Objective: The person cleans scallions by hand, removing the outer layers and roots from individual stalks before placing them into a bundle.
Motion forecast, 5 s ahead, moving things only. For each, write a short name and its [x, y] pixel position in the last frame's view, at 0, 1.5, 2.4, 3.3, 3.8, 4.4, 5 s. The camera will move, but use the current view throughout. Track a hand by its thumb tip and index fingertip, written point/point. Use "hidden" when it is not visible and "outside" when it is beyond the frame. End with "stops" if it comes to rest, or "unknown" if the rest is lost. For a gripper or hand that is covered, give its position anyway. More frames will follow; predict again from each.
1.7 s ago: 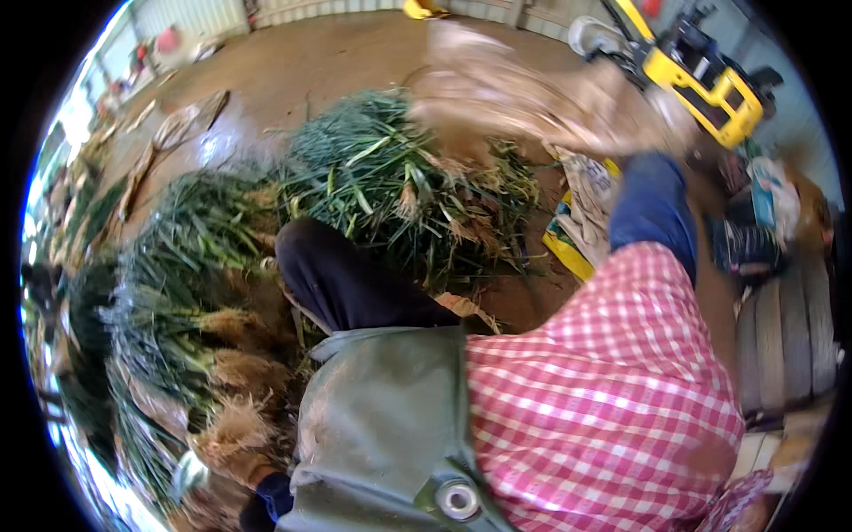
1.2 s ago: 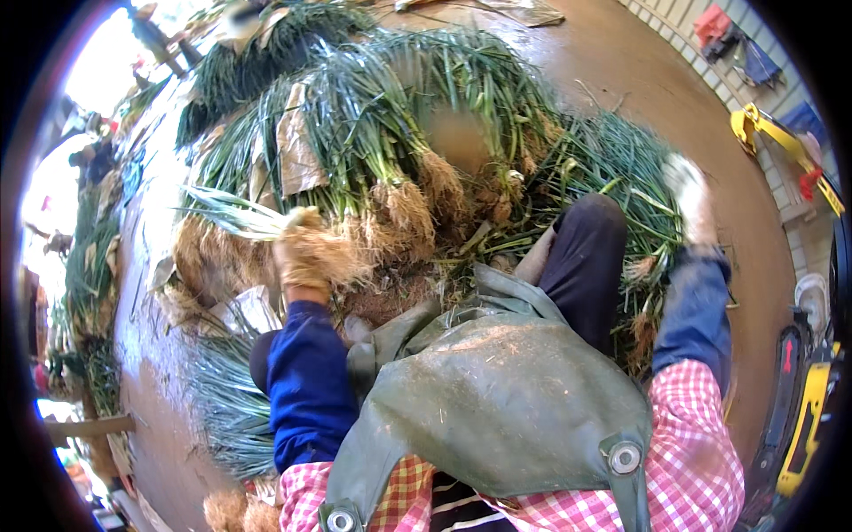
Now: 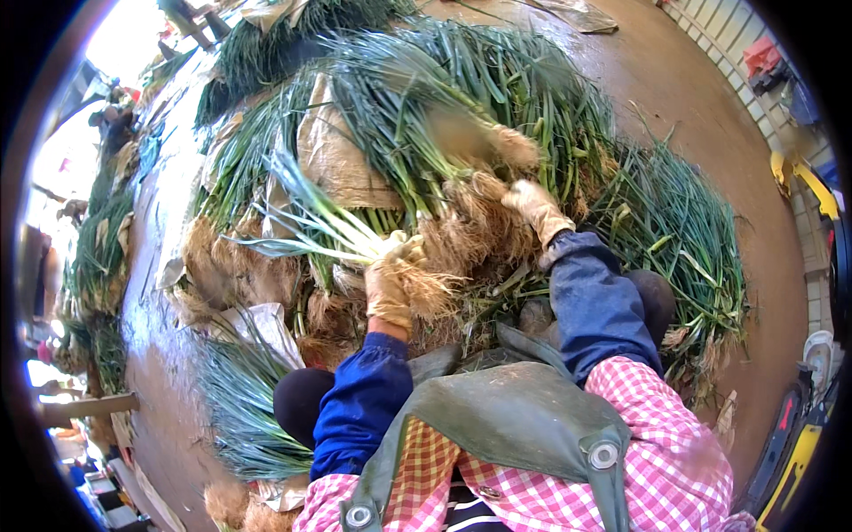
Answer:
bunch of peeled scallions: [357, 243] [372, 261] [368, 267] [370, 270] [364, 269] [368, 267] [373, 263]
left hand: [403, 240]/[404, 233] [429, 269]/[434, 266] [428, 272]/[434, 271] [430, 277]/[442, 264] [419, 270]/[427, 256] [437, 273]/[441, 265] [450, 280]/[450, 276]
right hand: [504, 196]/[515, 188] [438, 251]/[446, 258] [419, 239]/[423, 241] [424, 212]/[419, 222] [483, 283]/[484, 272] [560, 196]/[572, 205] [413, 181]/[428, 178]

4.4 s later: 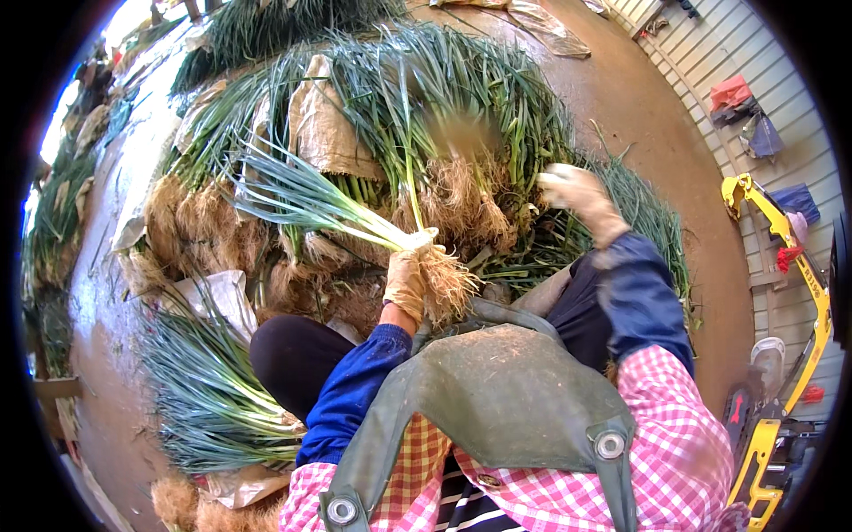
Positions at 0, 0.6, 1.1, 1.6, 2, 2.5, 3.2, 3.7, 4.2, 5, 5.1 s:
bunch of peeled scallions: [362, 223] [364, 222] [352, 225] [365, 199] [377, 211] [375, 217] [373, 216] [383, 219] [363, 208] [379, 224] [372, 220]
left hand: [429, 236]/[432, 229] [437, 246]/[436, 243] [418, 243]/[420, 238] [404, 215]/[411, 218] [435, 233]/[437, 229] [440, 242]/[446, 234] [424, 236]/[428, 229] [442, 243]/[447, 242] [421, 222]/[425, 212] [421, 249]/[429, 249] [418, 249]/[426, 249]
right hand: [547, 179]/[554, 189] [415, 153]/[426, 154] [417, 201]/[406, 209] [659, 233]/[669, 229] [488, 208]/[493, 205] [436, 177]/[436, 189] [458, 243]/[458, 255] [464, 235]/[464, 249] [592, 186]/[601, 184] [433, 268]/[423, 260] [440, 223]/[442, 233]

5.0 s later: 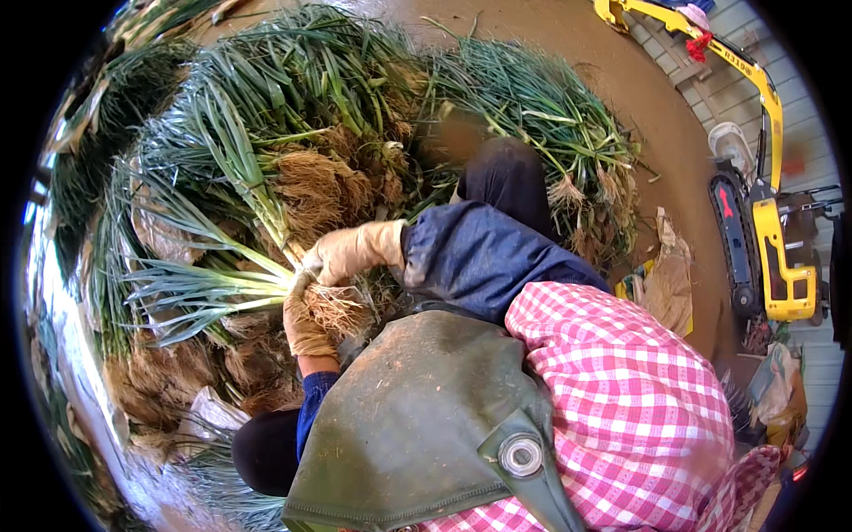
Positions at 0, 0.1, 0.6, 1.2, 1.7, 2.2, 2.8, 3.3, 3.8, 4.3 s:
left hand: [304, 274]/[311, 267] [302, 275]/[310, 268] [298, 272]/[303, 260] [295, 272]/[302, 260] [293, 267]/[298, 258] [305, 259]/[317, 251] [310, 262]/[310, 250] [314, 257]/[312, 251] [321, 263]/[313, 251] [317, 269]/[309, 251]
right hand: [320, 289]/[309, 285] [295, 246]/[307, 250] [318, 142]/[330, 142] [266, 239]/[276, 246] [289, 259]/[292, 251] [562, 85]/[561, 75] [274, 237]/[286, 243] [292, 251]/[307, 238] [315, 253]/[296, 233] [353, 294]/[352, 299]

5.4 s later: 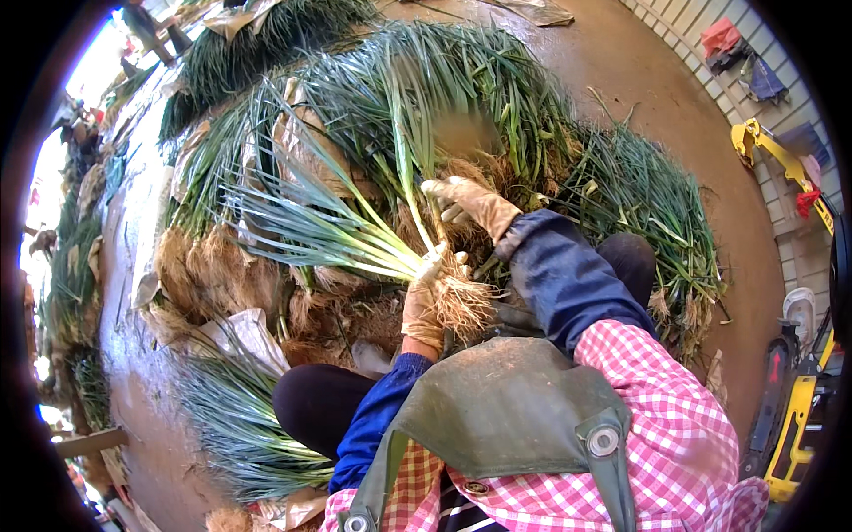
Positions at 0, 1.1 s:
left hand: [440, 258]/[445, 246] [421, 254]/[431, 245]
right hand: [430, 188]/[432, 196] [621, 197]/[629, 186]

